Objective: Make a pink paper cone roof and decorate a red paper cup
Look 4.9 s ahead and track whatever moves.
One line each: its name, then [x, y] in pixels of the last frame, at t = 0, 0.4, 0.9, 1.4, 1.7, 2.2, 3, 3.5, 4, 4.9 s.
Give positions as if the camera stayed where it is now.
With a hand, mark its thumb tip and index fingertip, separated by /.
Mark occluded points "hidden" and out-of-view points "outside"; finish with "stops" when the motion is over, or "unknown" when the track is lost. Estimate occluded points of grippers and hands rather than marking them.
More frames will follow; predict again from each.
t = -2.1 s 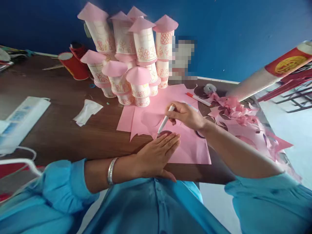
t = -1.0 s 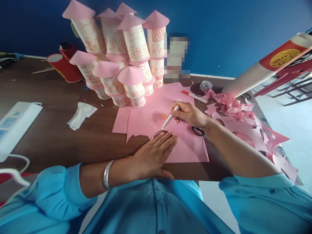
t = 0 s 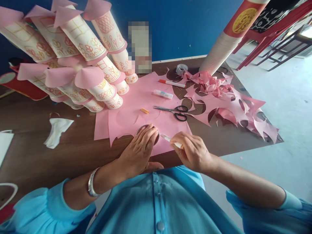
white marker pen: [171, 141] [167, 157] [163, 133] [159, 136] [159, 137] [147, 162] [161, 159] [174, 149] [162, 150] [165, 140]
left hand: [164, 167]/[161, 131] [163, 162]/[159, 131] [148, 147]/[161, 132] [151, 146]/[156, 128] [146, 143]/[152, 124] [145, 143]/[150, 127] [146, 143]/[150, 127] [146, 143]/[150, 128] [147, 143]/[153, 130] [146, 145]/[153, 126]
right hand: [174, 144]/[170, 145] [172, 163]/[166, 164] [165, 145]/[157, 146] [163, 150]/[157, 148] [164, 148]/[155, 147] [154, 176]/[148, 171] [171, 168]/[164, 167] [182, 156]/[174, 156] [168, 166]/[159, 157] [175, 147]/[159, 146]

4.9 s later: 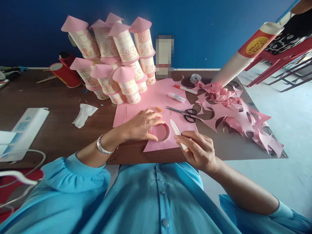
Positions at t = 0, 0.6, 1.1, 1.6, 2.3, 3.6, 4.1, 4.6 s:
white marker pen: [177, 133] [173, 122] [156, 132] [132, 130] [136, 135] [123, 133] [139, 103] [147, 98]
small orange marker cap: [158, 109] [158, 109] [158, 109] [158, 109] [158, 109] [158, 109] [164, 104] [172, 97]
left hand: [155, 139]/[164, 123] [155, 138]/[165, 123] [154, 129]/[161, 128] [137, 131]/[137, 130] [142, 133]/[142, 134] [128, 131]/[126, 130] [146, 103]/[139, 104] [152, 97]/[146, 98]
right hand: [185, 141]/[173, 136] [180, 133]/[172, 128] [160, 141]/[148, 138] [158, 142]/[157, 120] [159, 139]/[156, 122] [156, 139]/[154, 118] [158, 110]/[158, 112] [174, 91]/[173, 97]

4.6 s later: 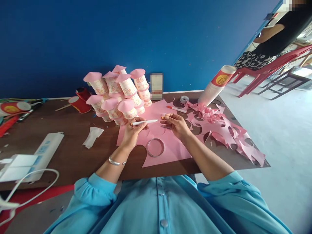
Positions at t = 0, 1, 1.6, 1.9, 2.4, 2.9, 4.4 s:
white marker pen: [145, 122] [178, 109] stops
small orange marker cap: [164, 120] hidden [183, 111] stops
round metal ring template: [156, 148] [156, 148] [156, 148] [143, 132] [144, 134] [146, 132] [150, 137]
pink paper sheet with curved cutouts: [168, 138] [168, 138] [168, 138] [165, 142] [166, 146] [178, 132] [143, 123]
left hand: [148, 122]/[144, 122] [152, 130]/[150, 125] [155, 160]/[161, 141] [145, 138]/[146, 126] [144, 141]/[148, 129] [147, 138]/[149, 127] [139, 130]/[136, 127]
right hand: [165, 116]/[166, 118] [177, 108]/[180, 111] [177, 137]/[176, 134] [170, 144]/[165, 136] [167, 147]/[162, 140] [187, 125]/[185, 126] [186, 135]/[180, 133]

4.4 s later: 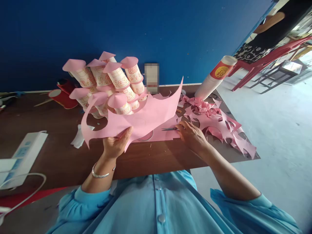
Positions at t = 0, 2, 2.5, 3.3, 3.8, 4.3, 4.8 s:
pink paper sheet with curved cutouts: [136, 120] hidden [96, 102] [101, 108] [105, 111] [106, 109] [107, 107]
black-handled scissors: [175, 129] [178, 95] [159, 134] [157, 136] [155, 135] [155, 132] [156, 130]
right hand: [182, 130]/[176, 128] [167, 112]/[171, 96] [156, 141]/[152, 128] [152, 145]/[149, 133] [152, 143]/[153, 142] [152, 138]/[153, 140] [153, 138]/[155, 142]

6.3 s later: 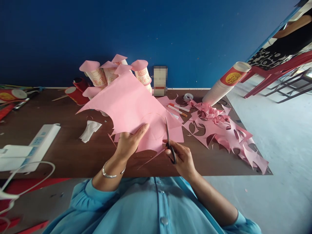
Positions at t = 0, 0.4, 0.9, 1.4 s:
right hand: [164, 149]/[160, 143] [163, 150]/[160, 145] [164, 150]/[162, 148] [165, 151]/[164, 151]

